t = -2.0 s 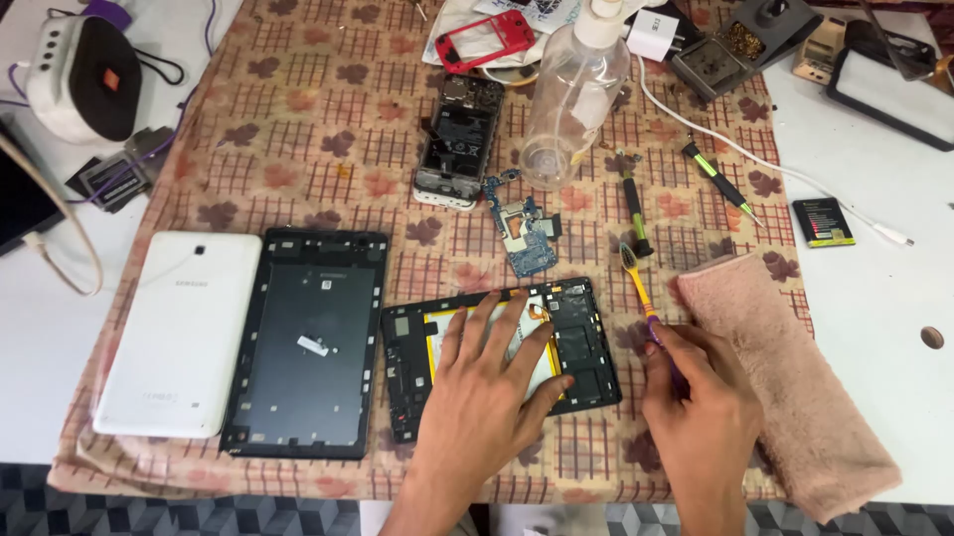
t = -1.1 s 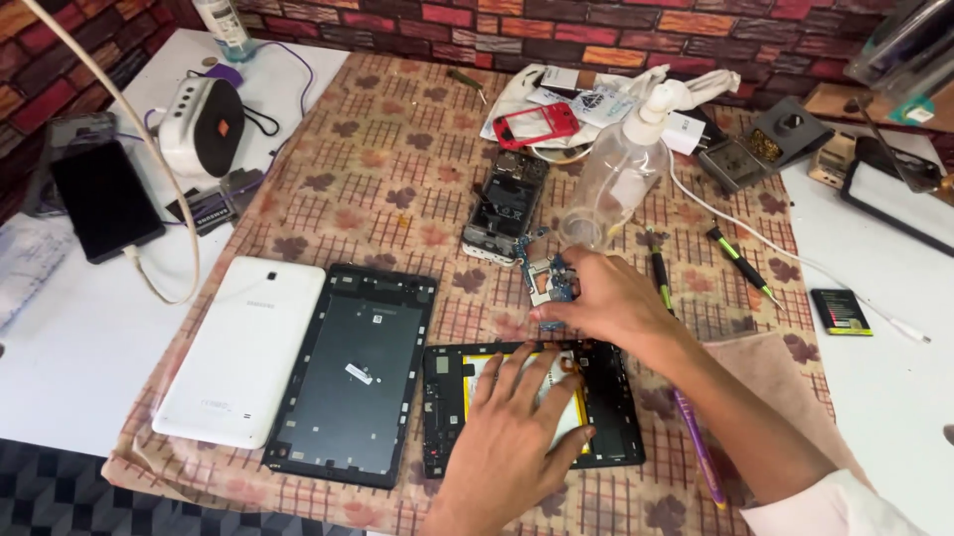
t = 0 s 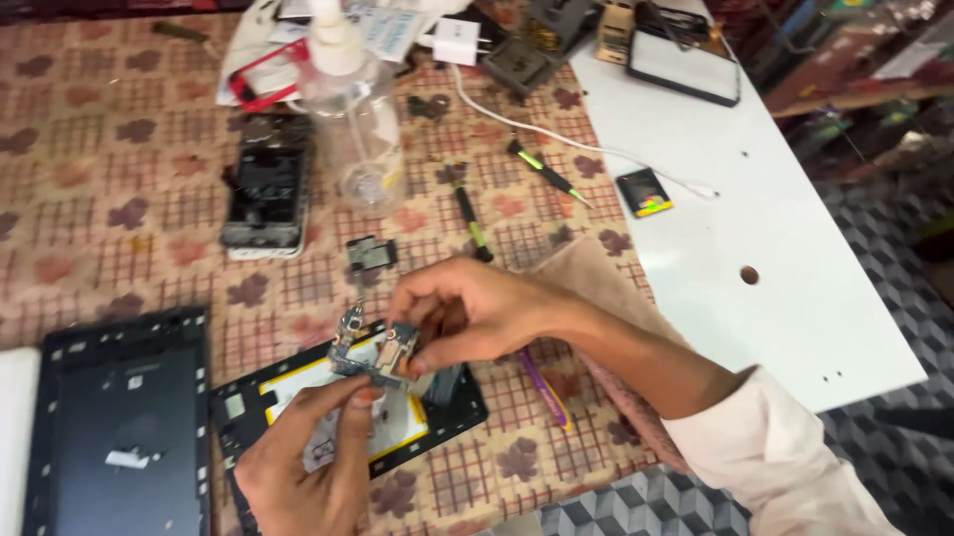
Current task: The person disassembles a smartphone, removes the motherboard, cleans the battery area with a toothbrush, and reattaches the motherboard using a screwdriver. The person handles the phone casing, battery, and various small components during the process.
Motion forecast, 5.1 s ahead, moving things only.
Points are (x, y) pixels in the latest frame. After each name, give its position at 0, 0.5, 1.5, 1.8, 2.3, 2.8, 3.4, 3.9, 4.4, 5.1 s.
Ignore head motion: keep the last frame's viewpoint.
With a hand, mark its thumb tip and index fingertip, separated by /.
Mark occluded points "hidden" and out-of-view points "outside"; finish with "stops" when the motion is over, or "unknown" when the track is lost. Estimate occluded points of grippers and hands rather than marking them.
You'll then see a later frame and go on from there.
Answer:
blue motherboard: (380, 348) (438, 346) (424, 376) stops
left hand: (365, 394)/(359, 376) (412, 421)/(371, 363) (391, 406)/(378, 362) (393, 403)/(374, 360) (403, 400)/(374, 362) (403, 405)/(382, 346) (422, 414)/(410, 354) (420, 417)/(406, 351) (425, 415)/(406, 346) (415, 414)/(367, 330)
right hand: (425, 367)/(392, 327) (425, 321)/(397, 288) (433, 359)/(411, 306) (437, 359)/(419, 307) (437, 363)/(420, 313) (435, 360)/(412, 306) (436, 316)/(414, 304) (428, 307)/(421, 300) (426, 310)/(415, 303) (441, 369)/(408, 317)

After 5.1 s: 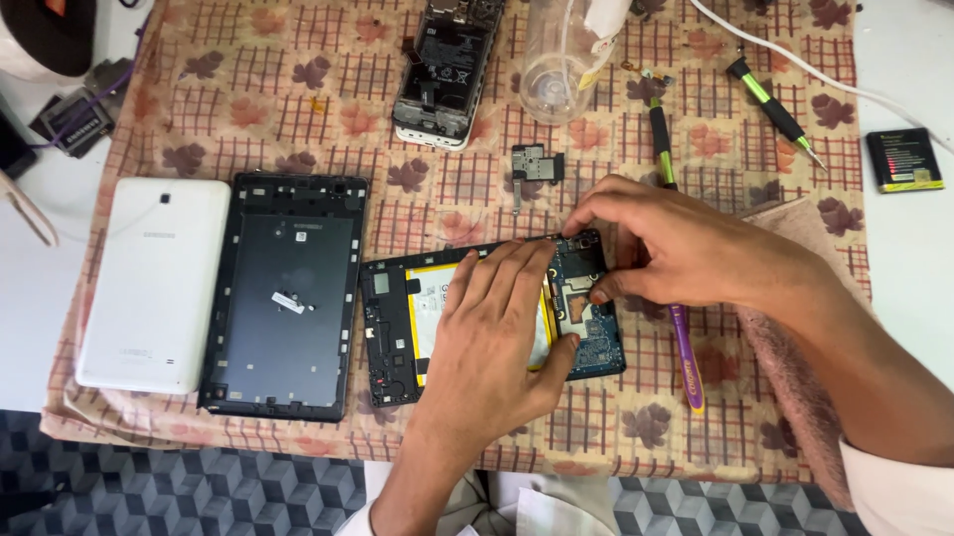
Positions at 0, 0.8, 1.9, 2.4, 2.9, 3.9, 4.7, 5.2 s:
blue motherboard: (583, 305) (583, 306) (581, 313) (586, 311) (584, 313) (584, 312) (588, 313) (486, 288)
left hand: (569, 344)/(545, 244) (540, 317)/(544, 307) (592, 368)/(550, 276) (604, 387)/(531, 261) (605, 387)/(530, 258) (603, 390)/(528, 260) (602, 388)/(525, 250) (520, 303)/(446, 235)
right hand: (597, 305)/(572, 241) (593, 292)/(557, 242) (599, 215)/(587, 198) (637, 257)/(602, 234) (625, 289)/(590, 250) (623, 284)/(584, 249) (616, 249)/(595, 246) (684, 176)/(676, 162)

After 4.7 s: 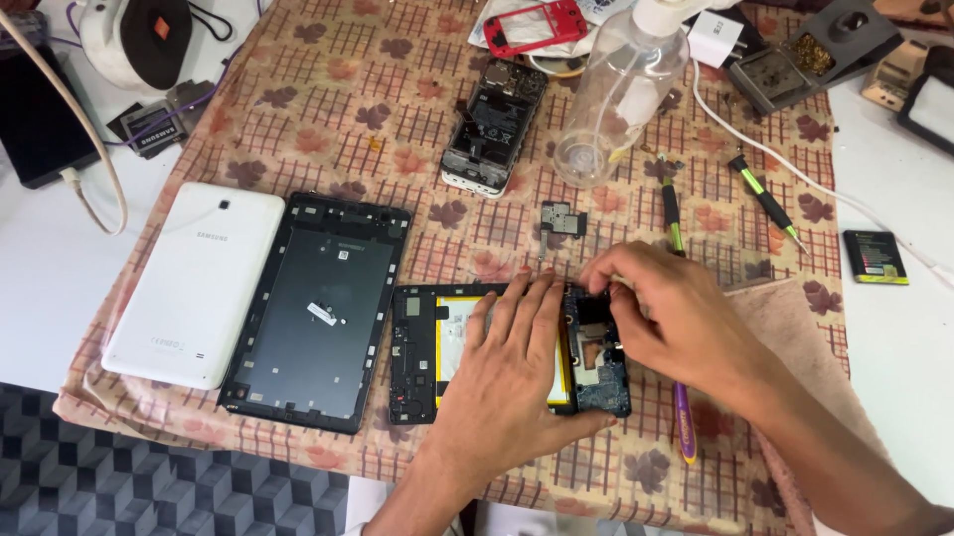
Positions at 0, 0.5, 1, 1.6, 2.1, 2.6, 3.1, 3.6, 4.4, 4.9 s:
blue motherboard: (598, 351) (514, 314) (514, 309) (497, 304) (416, 317) (387, 312) (467, 342) (455, 337) (473, 336) (474, 339)
yellow and purple toothbrush: (681, 396) (681, 396) (674, 328) (522, 274) (404, 345) (413, 388) (488, 285) (524, 320) (556, 308) (551, 308)
left hand: (606, 422)/(549, 286) (539, 334)/(478, 265) (505, 313)/(494, 301) (472, 299)/(488, 286) (362, 285)/(427, 264) (323, 298)/(395, 269) (433, 305)/(426, 273) (484, 365)/(422, 303) (471, 371)/(457, 308) (465, 364)/(456, 310)
right hand: (625, 299)/(606, 293) (688, 242)/(681, 229) (666, 376)/(707, 367) (595, 303)/(597, 257) (552, 314)/(547, 290) (530, 374)/(515, 355) (602, 262)/(606, 254) (579, 298)/(574, 284) (615, 324)/(596, 313) (597, 325)/(586, 322)

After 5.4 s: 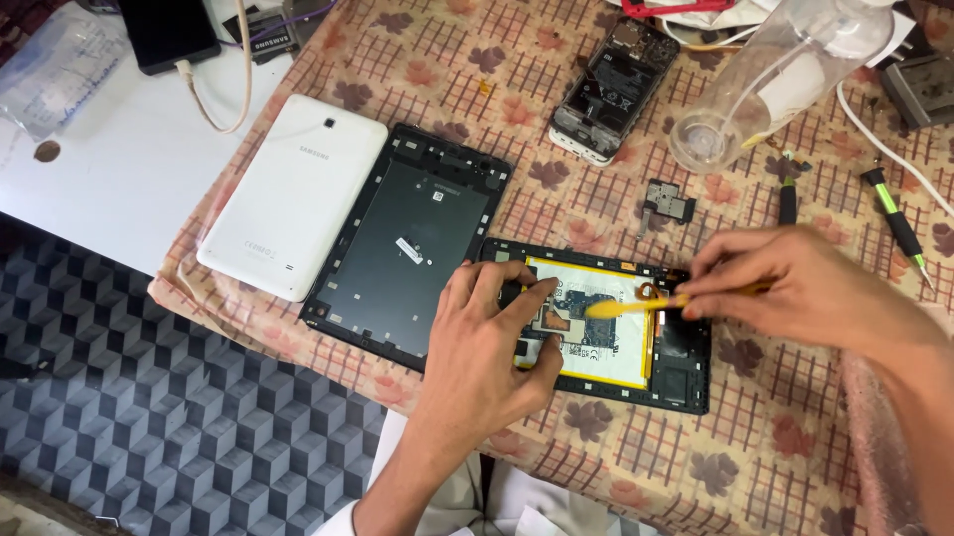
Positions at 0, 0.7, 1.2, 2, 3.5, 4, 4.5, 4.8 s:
yellow and purple toothbrush: (687, 301) (665, 304) (702, 308) (687, 334) (658, 307) (672, 327) (618, 331) (619, 331)
left hand: (545, 346)/(546, 284) (542, 352)/(547, 290) (545, 348)/(544, 289) (528, 345)/(553, 297) (508, 347)/(524, 257) (527, 342)/(525, 255) (516, 340)/(509, 228) (523, 348)/(507, 230)
right hand: (686, 315)/(676, 311) (677, 318)/(663, 304) (713, 330)/(696, 314) (685, 353)/(671, 341) (668, 319)/(656, 304) (686, 340)/(670, 323) (629, 334)/(610, 314) (638, 351)/(617, 328)

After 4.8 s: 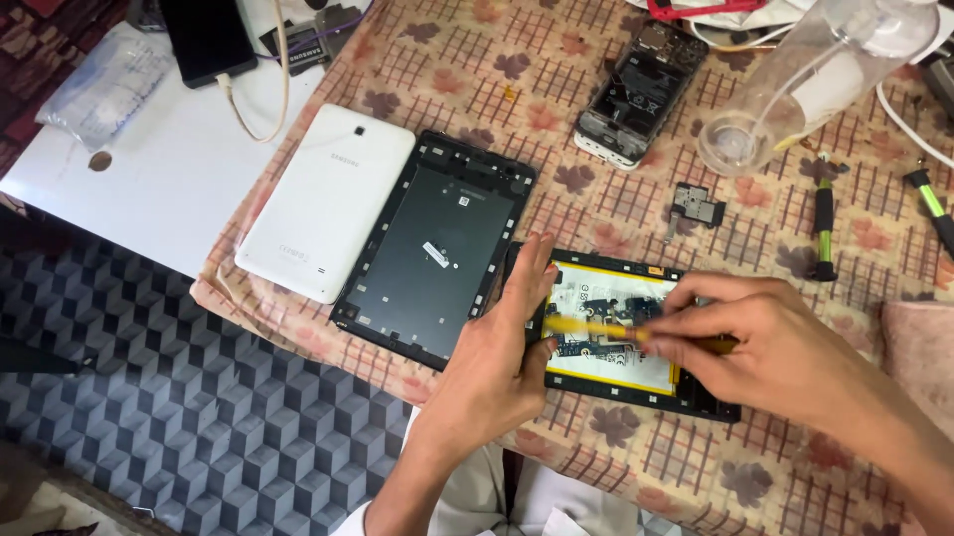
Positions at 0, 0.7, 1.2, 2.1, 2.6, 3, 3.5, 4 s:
blue motherboard: (599, 328) (605, 323) (610, 323) (594, 302) (561, 330) (554, 328) (543, 325) (552, 335)
yellow and purple toothbrush: (641, 335) (656, 337) (681, 338) (814, 215) (629, 310) (614, 333) (623, 367) (623, 331)
left hand: (543, 349)/(529, 232) (524, 356)/(539, 236) (519, 371)/(531, 236) (600, 303)/(604, 227) (487, 244)/(573, 231) (455, 244)/(567, 233) (465, 243)/(559, 232) (496, 246)/(570, 243)
right hand: (660, 355)/(639, 332) (650, 351)/(635, 338) (675, 357)/(662, 339) (824, 240)/(810, 216) (648, 333)/(627, 303) (642, 354)/(613, 328) (641, 378)/(617, 362) (660, 341)/(621, 327)

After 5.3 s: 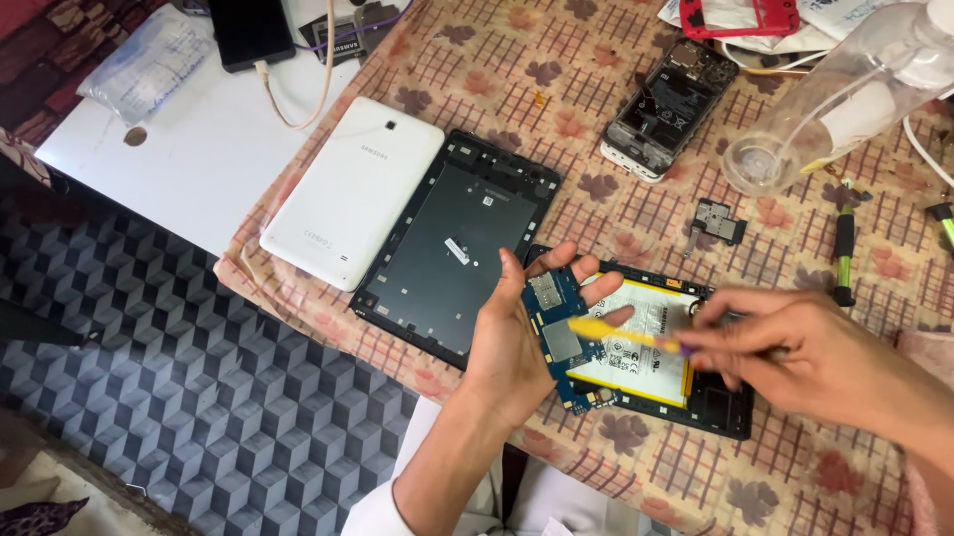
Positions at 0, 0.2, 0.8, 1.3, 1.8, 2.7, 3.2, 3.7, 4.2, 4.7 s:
blue motherboard: (562, 339) (557, 336) (556, 336) (550, 332) (549, 340) (685, 326) (752, 322) (747, 321) (762, 376) (723, 368)
yellow and purple toothbrush: (678, 345) (686, 346) (676, 353) (712, 411) (834, 356) (851, 273) stops
left hand: (497, 254)/(569, 254) (491, 253)/(561, 254) (497, 245)/(561, 261) (486, 241)/(547, 256) (488, 247)/(531, 266) (656, 312)/(618, 304) (703, 366)/(676, 350) (719, 384)/(721, 322) (704, 353)/(713, 301) (715, 355)/(711, 326)
right hand: (725, 363)/(674, 343) (725, 371)/(680, 355) (707, 377)/(672, 361) (732, 417)/(694, 408) (875, 368)/(841, 345) (778, 387)/(709, 323) (785, 315)/(750, 294) (804, 324)/(773, 243) (773, 370)/(744, 292) (738, 381)/(726, 292)

